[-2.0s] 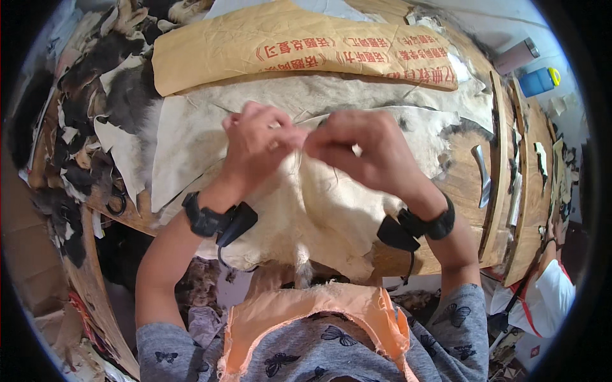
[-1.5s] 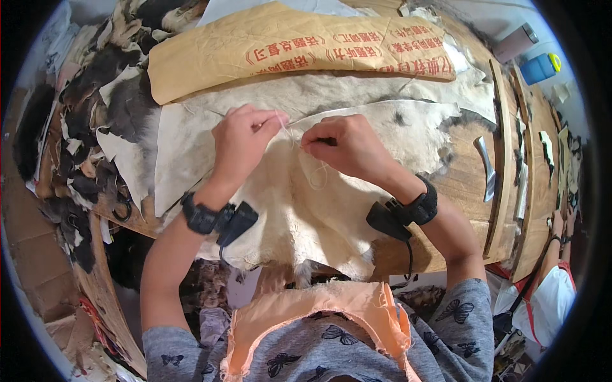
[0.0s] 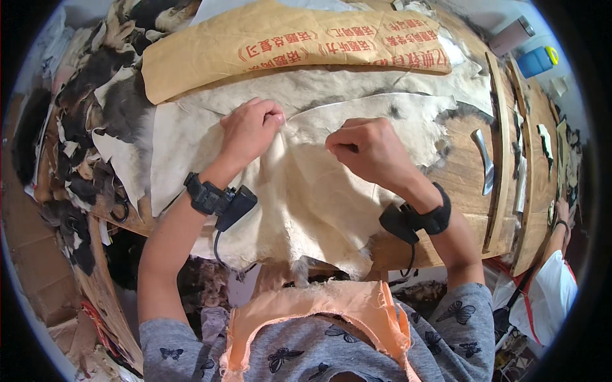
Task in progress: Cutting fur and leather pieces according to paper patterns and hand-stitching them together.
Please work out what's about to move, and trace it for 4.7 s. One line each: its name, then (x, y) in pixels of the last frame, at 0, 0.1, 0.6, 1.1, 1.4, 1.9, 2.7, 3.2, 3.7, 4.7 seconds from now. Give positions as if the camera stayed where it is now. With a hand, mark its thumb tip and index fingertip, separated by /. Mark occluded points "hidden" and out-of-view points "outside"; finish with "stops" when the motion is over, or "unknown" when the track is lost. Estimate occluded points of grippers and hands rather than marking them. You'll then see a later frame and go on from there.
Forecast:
sewing needle with white thread: (326, 145) (318, 183) (304, 145) (390, 171) (404, 173) (396, 158) (180, 193) (180, 198) (179, 197) (183, 189)
cream pelt with ragged gray fur edge: (306, 181) (304, 182) (303, 183) (310, 179) (311, 181) (295, 193) (228, 206) (239, 206) (242, 204) (231, 200)
left hand: (280, 117)/(275, 113) (277, 118)/(272, 116) (275, 118)/(273, 110) (294, 118)/(293, 114) (306, 126)/(304, 130) (258, 214)/(259, 209) (181, 209)/(175, 198) (180, 206)/(175, 199) (178, 207)/(174, 197) (182, 201)/(182, 196)
right hand: (340, 147)/(333, 146) (334, 182)/(324, 183) (314, 150)/(308, 147) (401, 174)/(395, 170) (418, 169)/(413, 167) (399, 157)/(402, 154) (188, 195)/(182, 189) (188, 199)/(183, 193) (188, 197)/(181, 192) (186, 178)/(185, 179)

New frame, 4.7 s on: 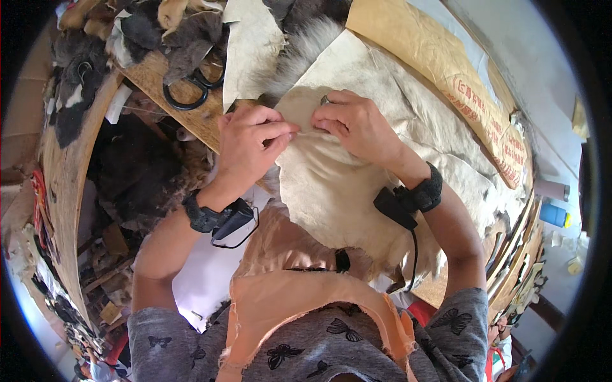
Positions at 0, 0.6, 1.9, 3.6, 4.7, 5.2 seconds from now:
sewing needle with white thread: (308, 128) (299, 135) (559, 146) hidden (368, 136) (366, 135)
cream pelt with ragged gray fur edge: (373, 181) (364, 181) (398, 194) (393, 100) (378, 183) (385, 186)
left hand: (287, 137)/(292, 132) (286, 138)/(293, 132) (286, 138)/(300, 130) (245, 64)/(246, 48) (293, 141)/(306, 134) (286, 137)/(300, 131)
right hand: (323, 121)/(321, 121) (312, 133)/(313, 107) (565, 150)/(564, 134) (379, 158)/(380, 150) (374, 141)/(377, 130) (376, 136)/(378, 131)

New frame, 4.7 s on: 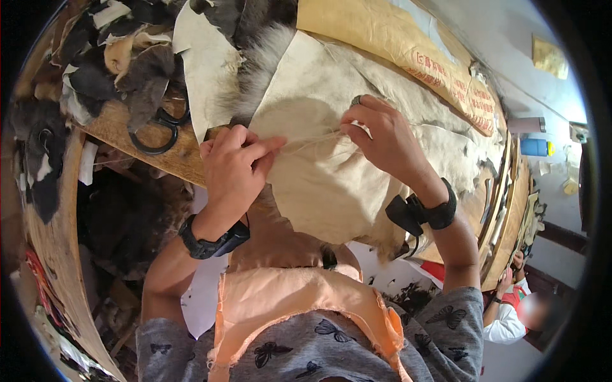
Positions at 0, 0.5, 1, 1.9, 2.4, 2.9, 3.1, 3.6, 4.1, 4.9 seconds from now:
sewing needle with white thread: (341, 130) (339, 129) (336, 129) (411, 183) (498, 168) (364, 148) (342, 150) (341, 227) (317, 220) (304, 163)
left hand: (271, 154)/(282, 144) (263, 152)/(275, 143) (257, 150)/(267, 138) (263, 149)/(273, 138) (263, 152)/(273, 140) (260, 149)/(271, 139) (262, 151)/(274, 140) (262, 150)/(273, 138) (267, 154)/(278, 140) (271, 139)/(270, 136)
right hand: (349, 133)/(348, 121) (349, 127)/(349, 122) (346, 133)/(344, 122) (419, 181)/(417, 178) (511, 188)/(509, 183) (371, 150)/(371, 147) (350, 152)/(354, 151) (353, 227)/(351, 224) (337, 222)/(328, 223) (316, 162)/(312, 162)

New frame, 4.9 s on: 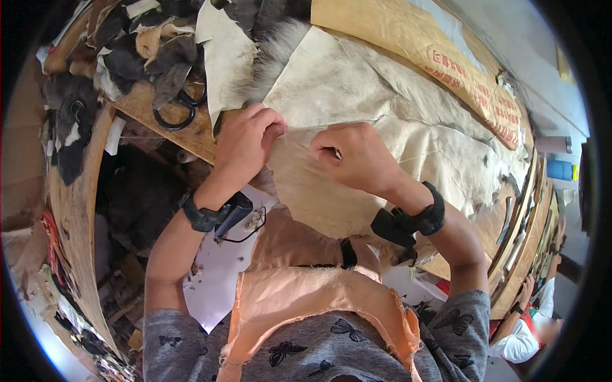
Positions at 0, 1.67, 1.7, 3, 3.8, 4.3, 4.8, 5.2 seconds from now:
sewing needle with white thread: (311, 153) (329, 177) (335, 194) (509, 216) (559, 168) (500, 146) (489, 148) (488, 148)
cream pelt with ragged gray fur edge: (378, 174) (381, 175) (381, 175) (387, 156) (387, 156) (396, 170) (397, 172) (401, 173)
left hand: (282, 127)/(282, 125) (274, 129)/(276, 124) (272, 128)/(273, 124) (232, 85)/(231, 101) outside (481, 151)/(481, 142) (473, 141)/(458, 140) (482, 149)/(476, 145)
right hand: (322, 153)/(319, 153) (341, 184)/(337, 184) (351, 197)/(346, 198) (510, 219)/(512, 216) (560, 175)/(558, 166) (501, 153)/(502, 150) (490, 159)/(491, 154) (488, 160)/(490, 153)

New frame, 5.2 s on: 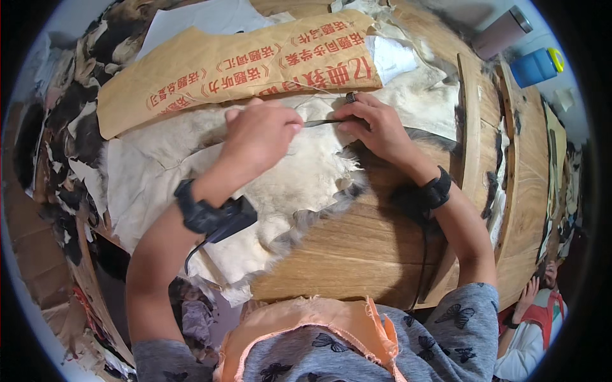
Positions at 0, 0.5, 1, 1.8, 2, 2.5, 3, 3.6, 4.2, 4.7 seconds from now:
sewing needle with white thread: (332, 113) (335, 110) (336, 114) (333, 112) (326, 114) (353, 103) (370, 121) (340, 117) (333, 118) (334, 117)
cream pelt with ragged gray fur edge: (253, 193) (253, 189) (235, 195) (217, 196) (232, 185) (237, 195) (242, 190) (240, 191) (235, 188) (238, 183)
left hand: (298, 127)/(294, 126) (299, 131)/(296, 125) (181, 226)/(162, 206) (106, 124)/(142, 108) (319, 93)/(318, 88) (321, 133)/(324, 115) (324, 132)/(325, 117) (322, 128)/(325, 113) (320, 127)/(323, 117) (322, 119)/(323, 111)
right hand: (345, 126)/(340, 117) (342, 129)/(342, 117) (347, 123)/(344, 113) (343, 121)/(342, 113) (337, 127)/(336, 118) (363, 114)/(361, 105) (377, 131)/(382, 123) (352, 124)/(351, 115) (344, 129)/(343, 117) (342, 122)/(343, 117)

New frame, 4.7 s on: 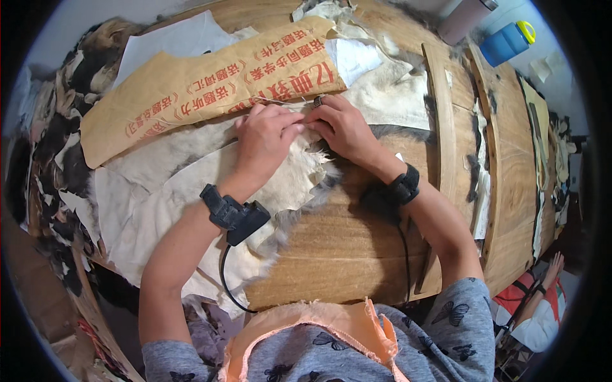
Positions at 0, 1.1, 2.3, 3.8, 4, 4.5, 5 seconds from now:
sewing needle with white thread: (304, 122) (305, 114) (295, 120) (325, 115) (325, 116) (298, 198) (296, 236)
right hand: (313, 126)/(313, 122) (315, 116)/(319, 110) (312, 132)/(304, 122) (328, 131)/(328, 130) (332, 134)/(331, 133) (320, 221)/(306, 212) (326, 262)/(309, 248)

